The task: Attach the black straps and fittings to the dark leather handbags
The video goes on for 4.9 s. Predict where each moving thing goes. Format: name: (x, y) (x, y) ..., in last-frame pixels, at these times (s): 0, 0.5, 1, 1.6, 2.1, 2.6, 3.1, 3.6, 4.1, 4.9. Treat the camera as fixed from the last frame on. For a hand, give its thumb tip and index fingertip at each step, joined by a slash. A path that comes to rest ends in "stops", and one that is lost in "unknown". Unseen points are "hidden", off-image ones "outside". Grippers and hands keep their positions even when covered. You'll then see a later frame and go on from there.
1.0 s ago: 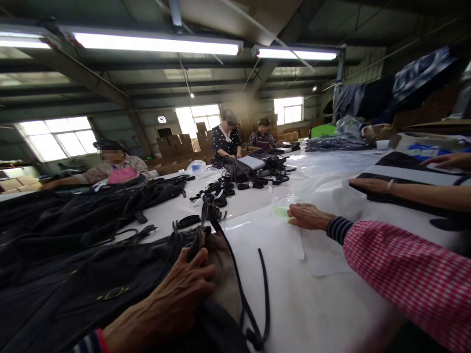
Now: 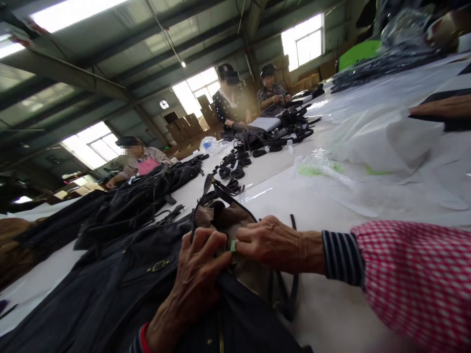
dark leather handbag: (158, 289) (159, 294) (154, 298) (155, 293) (141, 300) (135, 306) (141, 305) (138, 279) (139, 298) (143, 301)
left hand: (230, 265)/(230, 266) (229, 262)/(229, 264) (227, 260)/(227, 264) (222, 261)/(224, 263) (218, 272)/(219, 270) (216, 272)/(218, 270) (215, 264)/(219, 268) (209, 267)/(216, 269) (212, 265)/(217, 269) (215, 262)/(220, 265)
right hand: (247, 248)/(248, 254) (247, 255)/(238, 257) (252, 264)/(241, 261) (241, 260)/(231, 260) (244, 264)/(242, 265) (238, 260)/(245, 267) (242, 258)/(243, 265) (238, 265)/(243, 266) (240, 265)/(240, 265) (252, 266)/(239, 268)

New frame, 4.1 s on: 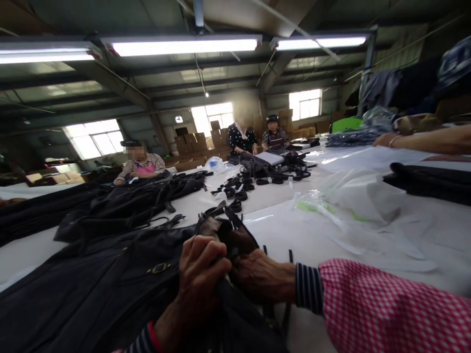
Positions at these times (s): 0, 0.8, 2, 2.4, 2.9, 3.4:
dark leather handbag: (151, 289) (161, 288) (149, 301) (139, 315) (139, 309) (153, 286)
left hand: (229, 265)/(229, 272) (228, 265)/(231, 269) (227, 256)/(226, 231) (241, 256)/(236, 239) (263, 239)/(255, 226) (249, 204)/(244, 203)
right hand: (239, 281)/(239, 281) (253, 282)/(240, 282) (260, 252)/(262, 252) (273, 332)/(271, 326) outside/(253, 318) (277, 317)/(278, 313)

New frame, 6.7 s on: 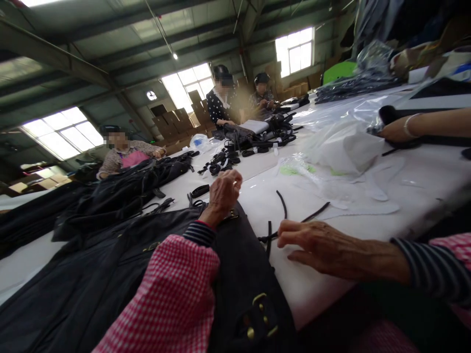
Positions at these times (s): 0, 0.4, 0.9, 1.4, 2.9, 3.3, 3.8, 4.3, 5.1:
dark leather handbag: (151, 275) (137, 311) (137, 321) (139, 312) (129, 333) (148, 300) (145, 286) (146, 283) (146, 281)
left hand: (239, 183)/(240, 182) (271, 338)/(270, 304) outside/(237, 309) outside/(305, 335) (90, 304)/(78, 305) unknown
right hand: (289, 254)/(282, 254) (267, 269)/(262, 273) (270, 275)/(274, 275) (275, 274)/(283, 275) (263, 280)/(267, 268) (262, 269)/(265, 270) (285, 265)/(283, 271) (262, 241)/(257, 240) (262, 232)/(264, 239)

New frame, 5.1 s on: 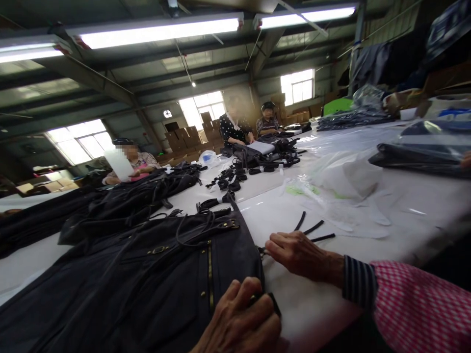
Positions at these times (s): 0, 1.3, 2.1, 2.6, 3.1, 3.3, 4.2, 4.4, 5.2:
dark leather handbag: (162, 284) (154, 267) (66, 323) outside outside outside outside (138, 346) (166, 332)
right hand: (271, 247)/(273, 255) (256, 297)/(256, 289) unknown

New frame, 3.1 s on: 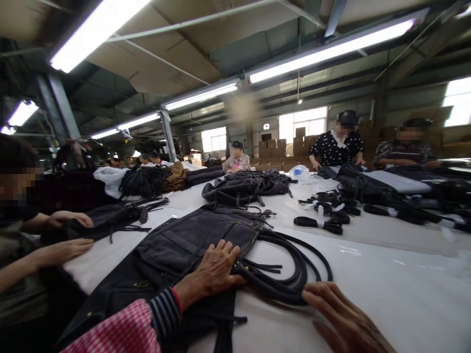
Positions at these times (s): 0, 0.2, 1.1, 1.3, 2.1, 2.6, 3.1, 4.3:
dark leather handbag: (202, 245) (200, 246) (255, 298) (253, 296) (278, 307) (284, 298) (285, 286) (258, 323)
left hand: (246, 279)/(238, 259) (246, 259)/(240, 253) outside outside/(310, 321) (251, 249)/(253, 238) unknown
right hand: (318, 318)/(304, 301) (325, 310)/(310, 303) (356, 269)/(351, 279) (358, 267)/(351, 283) (426, 315)/(436, 341) outside (462, 333)/(443, 323) outside

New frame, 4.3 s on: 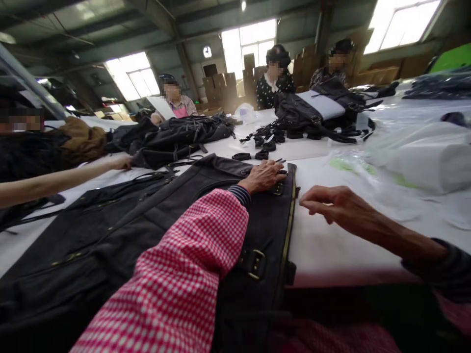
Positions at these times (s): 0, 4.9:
dark leather handbag: (195, 245) (203, 221)
right hand: (303, 206)/(302, 211) (292, 154)/(293, 158)

